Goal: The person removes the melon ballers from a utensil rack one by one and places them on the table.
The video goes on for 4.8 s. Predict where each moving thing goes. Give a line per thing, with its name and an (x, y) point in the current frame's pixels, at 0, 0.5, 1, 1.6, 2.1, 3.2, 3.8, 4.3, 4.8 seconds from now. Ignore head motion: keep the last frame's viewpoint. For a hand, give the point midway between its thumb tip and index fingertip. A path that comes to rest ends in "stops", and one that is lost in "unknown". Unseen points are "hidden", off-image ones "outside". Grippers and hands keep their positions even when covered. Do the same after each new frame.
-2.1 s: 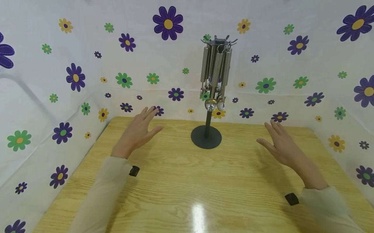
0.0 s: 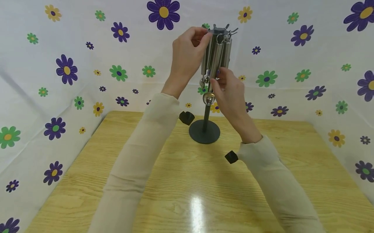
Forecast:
large steel melon baller: (214, 71) (213, 72) (217, 75) (219, 78) (223, 78) (234, 141) (236, 137) (234, 136) (233, 138)
right hand: (214, 76) (212, 68) (214, 74) (214, 76) (217, 75) (231, 133) (234, 129) (231, 128) (230, 130)

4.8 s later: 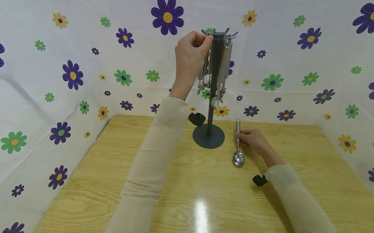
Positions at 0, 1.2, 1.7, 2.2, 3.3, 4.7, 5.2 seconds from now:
large steel melon baller: (221, 75) (221, 75) (221, 75) (221, 75) (213, 77) (262, 114) (261, 140)
right hand: (235, 134) (234, 136) (238, 121) (235, 86) (212, 73) (258, 108) (257, 132)

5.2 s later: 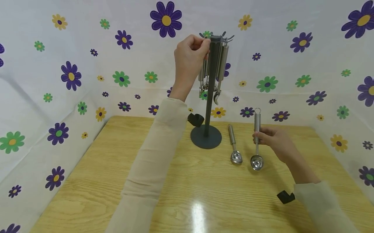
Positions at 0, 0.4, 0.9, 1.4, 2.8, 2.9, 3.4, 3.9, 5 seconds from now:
large steel melon baller: (257, 139) (246, 143) (250, 141) (249, 141) (245, 145) stops
right hand: (253, 132) (243, 136) (246, 133) (246, 132) (243, 136) (245, 134) (246, 124) (233, 92) (217, 66)

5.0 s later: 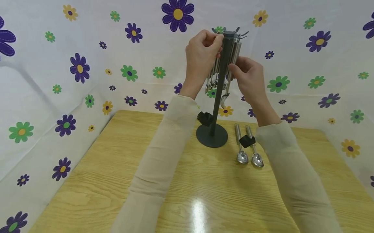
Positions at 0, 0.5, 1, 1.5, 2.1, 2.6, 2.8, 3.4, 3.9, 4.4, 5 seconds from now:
dark gray utensil rack: (219, 91) (221, 91) (225, 94) (231, 98) stops
large steel melon baller: (231, 73) (235, 75) (243, 79) (246, 82) (251, 85) (265, 84) (269, 90) (279, 122) (284, 141) (276, 143) (269, 145)
left hand: (221, 41) (222, 40) (225, 40) (227, 37) (236, 42) (235, 44) stops
right hand: (228, 63) (230, 67) (236, 71) (241, 77) (242, 77) (255, 77) (260, 82) (271, 110) (276, 129) (269, 131) (262, 134)

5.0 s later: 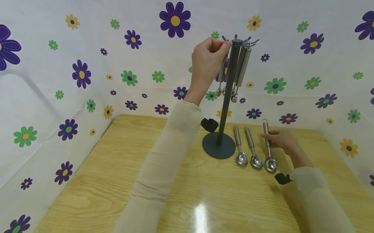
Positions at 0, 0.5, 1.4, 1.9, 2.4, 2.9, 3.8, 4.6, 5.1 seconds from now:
dark gray utensil rack: (226, 100) (226, 101) (227, 100) (227, 100) (227, 101) (225, 100) (215, 101) stops
small steel melon baller: (241, 76) (241, 76) (241, 76) (241, 76) (242, 75) (237, 75) (231, 77) (233, 79) (233, 81)
left hand: (229, 48) (228, 48) (229, 48) (229, 48) (229, 48) (225, 44) (211, 43) stops
right hand: (261, 135) (260, 139) (262, 134) (256, 103) (243, 69) (232, 72) (225, 77) (225, 81) (226, 82)

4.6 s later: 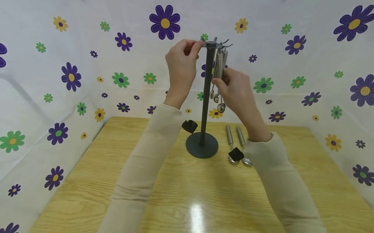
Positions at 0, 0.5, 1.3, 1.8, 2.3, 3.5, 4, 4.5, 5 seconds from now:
small steel melon baller: (221, 80) (221, 81) (245, 95) (249, 135) (258, 142) (269, 147) (267, 150) stops
right hand: (215, 81) (216, 83) (237, 94) (241, 131) (251, 137) (262, 142) (260, 145) (260, 145) (261, 131)

